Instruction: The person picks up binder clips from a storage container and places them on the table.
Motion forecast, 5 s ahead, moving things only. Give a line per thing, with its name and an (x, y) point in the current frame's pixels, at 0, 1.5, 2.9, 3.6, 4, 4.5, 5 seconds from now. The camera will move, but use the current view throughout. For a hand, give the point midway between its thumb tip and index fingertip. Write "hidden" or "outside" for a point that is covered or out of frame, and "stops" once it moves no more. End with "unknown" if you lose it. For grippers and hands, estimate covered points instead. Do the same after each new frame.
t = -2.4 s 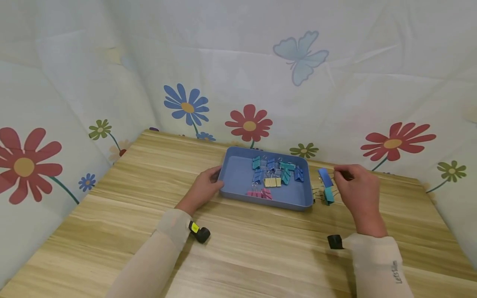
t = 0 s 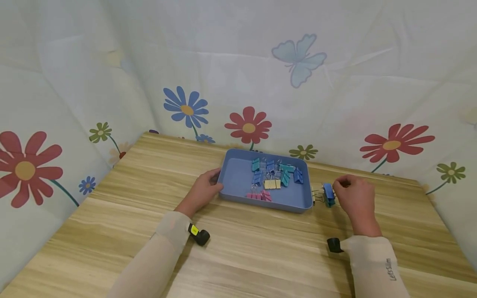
right hand: (337, 181) (338, 174) (313, 176) (300, 181) (296, 184) (289, 187) (284, 189)

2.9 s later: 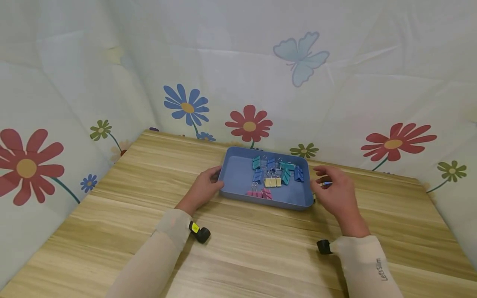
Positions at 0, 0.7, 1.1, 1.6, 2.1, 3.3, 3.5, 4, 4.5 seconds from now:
right hand: (314, 174) (301, 179) (296, 182) (290, 185) (284, 187) (266, 191) (264, 191) stops

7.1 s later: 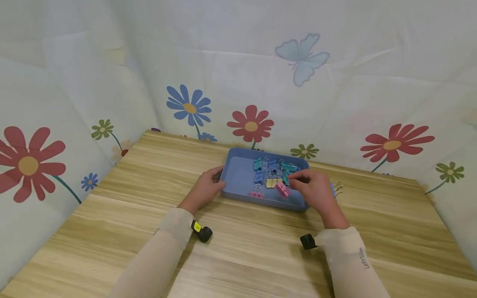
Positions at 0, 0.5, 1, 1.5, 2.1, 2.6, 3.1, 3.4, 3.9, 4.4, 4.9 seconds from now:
pink binder clip: (282, 190) (290, 185) (305, 178) (317, 175) (328, 174) (333, 177) (333, 181) (332, 183) stops
right hand: (291, 179) (300, 174) (316, 168) (329, 165) (340, 165) (344, 167) (342, 172) (340, 173) (338, 175) stops

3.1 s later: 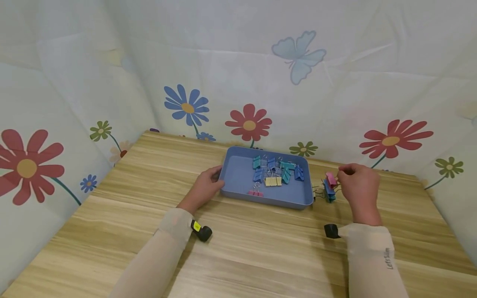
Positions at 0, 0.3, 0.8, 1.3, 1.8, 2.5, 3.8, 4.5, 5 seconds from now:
right hand: (340, 169) (339, 170) (337, 172) (336, 173) (335, 172) (339, 166) (310, 162) (292, 169) (283, 172)

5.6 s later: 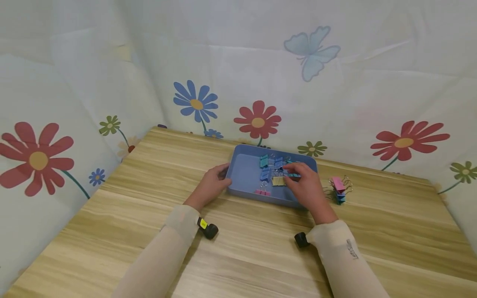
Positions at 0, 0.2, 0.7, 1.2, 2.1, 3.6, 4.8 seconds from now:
yellow binder clips: (279, 180) (279, 180) (279, 180) (278, 182) (280, 184) (318, 173) (346, 166)
right hand: (286, 172) (284, 170) (282, 168) (281, 169) (285, 176) (331, 169) (357, 171)

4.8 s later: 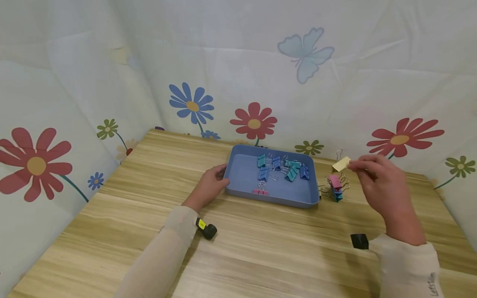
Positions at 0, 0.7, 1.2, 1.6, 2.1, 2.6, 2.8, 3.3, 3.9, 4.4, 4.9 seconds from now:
yellow binder clips: (341, 164) (338, 177) (356, 167) (365, 174) (365, 187) (358, 189) (355, 189) (355, 190) (353, 190) (352, 190) (349, 190)
right hand: (351, 168) (351, 171) (372, 159) (380, 168) (375, 176) (366, 178) (365, 178) stops

